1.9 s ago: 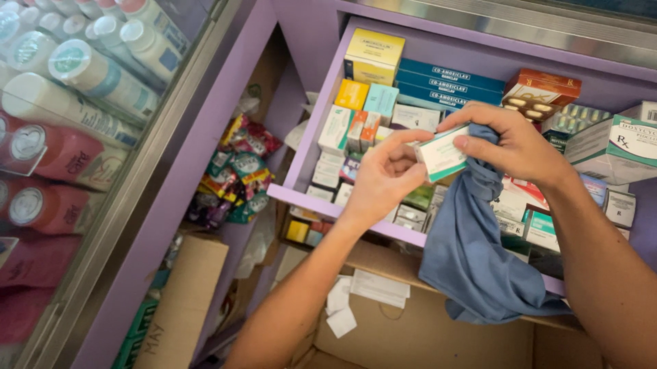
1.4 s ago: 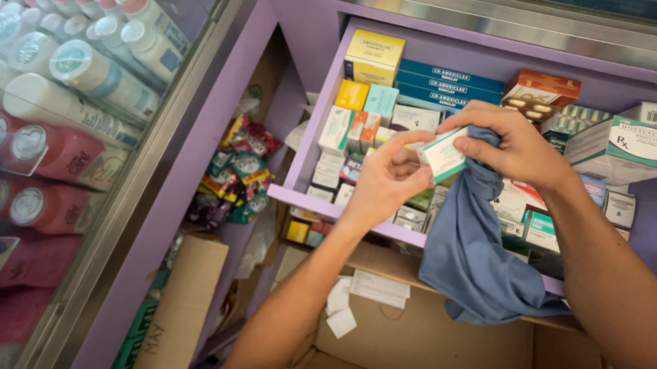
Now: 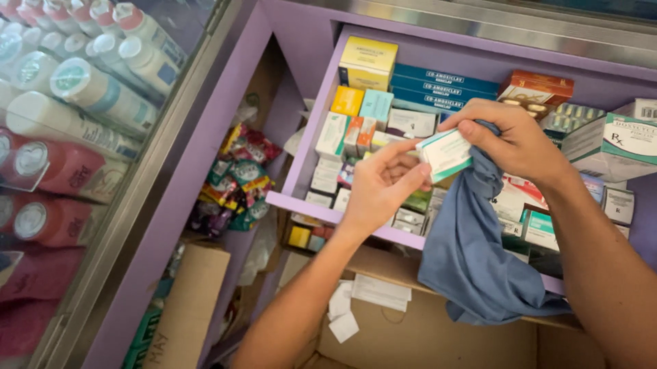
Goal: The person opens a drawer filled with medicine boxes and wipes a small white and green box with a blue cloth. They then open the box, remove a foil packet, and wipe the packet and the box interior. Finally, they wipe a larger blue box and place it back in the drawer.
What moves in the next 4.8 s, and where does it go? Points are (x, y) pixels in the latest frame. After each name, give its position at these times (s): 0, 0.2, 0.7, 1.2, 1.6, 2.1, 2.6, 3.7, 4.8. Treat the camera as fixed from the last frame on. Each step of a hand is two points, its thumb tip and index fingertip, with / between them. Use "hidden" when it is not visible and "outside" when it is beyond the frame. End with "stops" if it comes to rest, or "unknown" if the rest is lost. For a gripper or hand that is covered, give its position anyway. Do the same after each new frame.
left hand: (423, 169)/(423, 145) (421, 169)/(423, 145) (420, 169)/(422, 152) (420, 169)/(421, 159) (419, 171)/(419, 159) (422, 171)/(421, 160) (409, 173)/(422, 157) (422, 169)/(426, 159) (421, 167)/(425, 155)
right hand: (462, 127)/(447, 129) (459, 130)/(446, 129) (455, 137)/(442, 135) (452, 138)/(441, 137) (452, 140)/(440, 138) (453, 140)/(442, 137) (455, 139)/(443, 136) (458, 136)/(446, 134) (459, 134)/(449, 133)

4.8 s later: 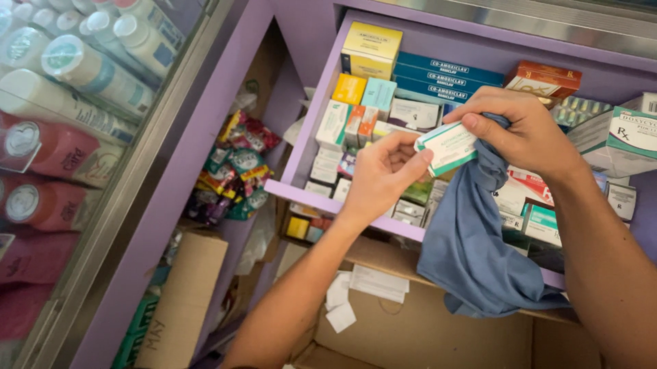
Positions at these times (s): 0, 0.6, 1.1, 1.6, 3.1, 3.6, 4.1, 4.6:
small white and green medicine box: (448, 148) (448, 147) (453, 145) (444, 148) (394, 145) (396, 147) (401, 152) (400, 144)
left hand: (424, 155)/(428, 143) (412, 147)/(425, 141) (424, 159)/(430, 127) (421, 154)/(428, 126) (386, 139)/(382, 131) (398, 149)/(398, 140) (391, 139)/(385, 126) (389, 142)/(391, 123)
right hand: (465, 122)/(454, 121) (467, 118)/(455, 120) (468, 112)/(450, 125) (454, 117)/(439, 131) (411, 153)/(413, 138) (414, 149)/(417, 141) (428, 149)/(436, 142) (436, 166)/(438, 153)

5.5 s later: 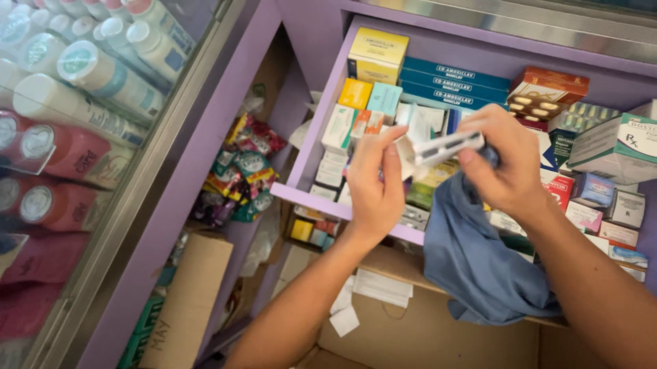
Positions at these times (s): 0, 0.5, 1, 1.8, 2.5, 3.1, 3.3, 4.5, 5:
small white and green medicine box: (411, 149) (428, 175) (420, 171) (428, 171) (425, 183) (429, 178) (429, 178) (422, 180) (422, 188)
blue cloth: (476, 254) (480, 252) (474, 249) (479, 245) (473, 254) (521, 236) (526, 237) (479, 255) (478, 254)
foil blister pack of white tablets: (449, 152) (447, 140) (431, 127) (444, 128) (474, 154) outside outside (453, 135) (447, 144)
folded white paper leaflet: (446, 144) (458, 141) (448, 111) (446, 109) (441, 152) (440, 156) (442, 155) (435, 169) (439, 184)
left hand: (391, 146)/(401, 130) (441, 170)/(431, 154) (417, 152)/(412, 142) (422, 152)/(420, 141) (429, 157)/(430, 157) (431, 155)/(437, 143) (432, 153)/(437, 136) (428, 161)/(436, 130) (421, 167)/(437, 140)
right hand: (458, 155)/(460, 139) (467, 136)/(459, 103) (454, 131)/(452, 98) (466, 117)/(463, 105) (481, 144)/(461, 142) outside/(624, 123) outside/(615, 127) (456, 132)/(453, 105) (452, 141)/(456, 109)

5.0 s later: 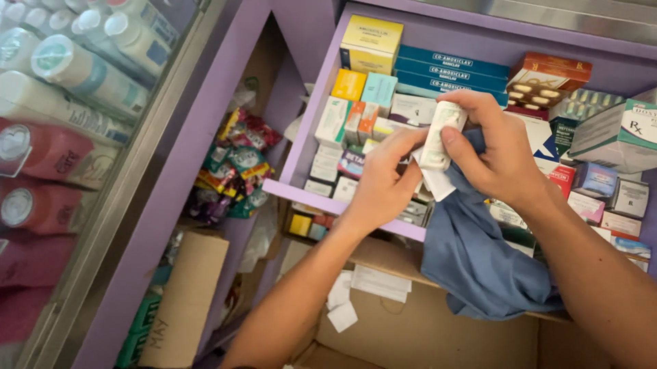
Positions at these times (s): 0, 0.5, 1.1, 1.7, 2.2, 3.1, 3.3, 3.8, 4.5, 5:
small white and green medicine box: (417, 181) (415, 183) (416, 185) (416, 185) (416, 186) (435, 179) (434, 178) stops
foil blister pack of white tablets: (442, 135) (440, 139) (441, 140) (445, 142) (444, 143) (453, 115) (458, 110) (465, 114) (456, 113) (451, 117)
folded white paper leaflet: (434, 176) (433, 178) (432, 178) (434, 177) (434, 178) (430, 153) (430, 149) (425, 149) (397, 120) (394, 119)
left hand: (416, 160)/(432, 131) (414, 158)/(431, 134) (415, 159)/(433, 136) (424, 156)/(431, 139) (423, 158)/(433, 136) (425, 156)/(426, 128) (426, 155)/(427, 129) (418, 140)/(422, 126) (386, 126)/(410, 124) (382, 125)/(409, 125)
right hand: (447, 131)/(451, 97) (445, 134)/(447, 102) (444, 135)/(446, 103) (455, 130)/(445, 104) (454, 132)/(444, 106) (467, 112)/(481, 83) (471, 109)/(485, 81) (493, 104)/(523, 89) (476, 114)/(501, 100) (469, 117)/(495, 106)

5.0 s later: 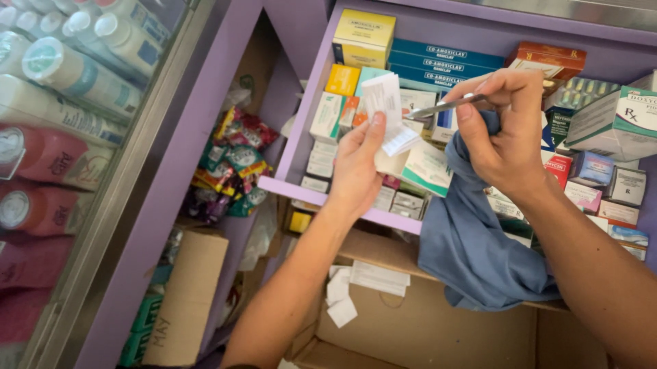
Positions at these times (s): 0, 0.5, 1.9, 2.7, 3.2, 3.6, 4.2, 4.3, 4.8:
small white and green medicine box: (425, 168) (427, 174) (412, 173) (430, 119) (437, 110) (437, 117) (442, 110) (442, 111) (432, 116)
foil blister pack of white tablets: (446, 107) (442, 110) (399, 148) (391, 121) hidden hidden hidden hidden hidden
folded white paper leaflet: (388, 111) (402, 122) (403, 134) (376, 122) (385, 129) (396, 140) (403, 140) (402, 139) (384, 126)
left hand: (376, 117)/(403, 116) (390, 122)/(415, 121) (378, 118)/(402, 113) (370, 123)/(360, 103) (386, 128)/(383, 117) (395, 139)/(404, 124) (399, 138)/(406, 118) (398, 139)/(404, 109) (387, 124)/(381, 106)
right hand: (464, 106)/(489, 95) (454, 106)/(463, 79) (428, 152)/(415, 141) (428, 145)/(433, 95) (439, 133)/(440, 86) (445, 135)/(437, 94) (449, 133)/(440, 90) (447, 132)/(439, 89) (442, 138)/(431, 94)

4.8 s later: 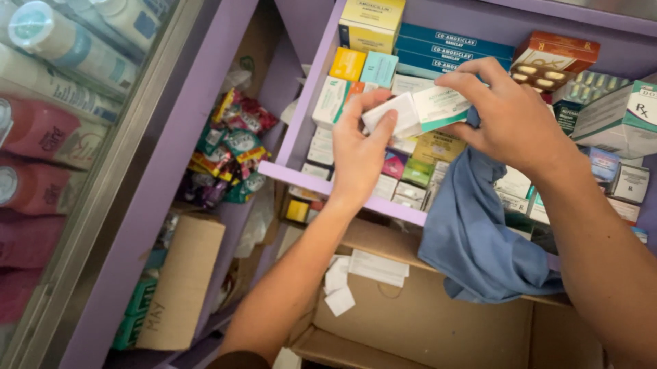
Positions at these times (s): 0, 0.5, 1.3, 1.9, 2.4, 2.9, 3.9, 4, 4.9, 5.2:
small white and green medicine box: (441, 107) (437, 109) (444, 94) (432, 97) (408, 123) (422, 119) (424, 122) (425, 120) (416, 118) (420, 117)
blue cloth: (472, 230) (471, 232) (474, 230) (475, 231) (475, 234) (475, 243) stops
folded white paper leaflet: (391, 116) (392, 120) (402, 93) (431, 93) hidden hidden hidden hidden hidden hidden
left hand: (394, 114)/(389, 95) (403, 118)/(382, 91) (407, 123)/(399, 92) (408, 120)/(395, 80) (387, 119)/(398, 98) (404, 121)/(409, 89) (404, 122)/(407, 97) (409, 121)/(411, 94) (397, 121)/(404, 94) (415, 126)/(413, 93)
right hand: (450, 130)/(442, 84) (443, 132)/(440, 85) (431, 123)/(452, 69) (421, 133)/(454, 76) (407, 170)/(424, 88) (417, 156)/(431, 96) (416, 159)/(422, 92) (416, 157)/(425, 92) (410, 157)/(418, 86) (417, 155)/(425, 88)

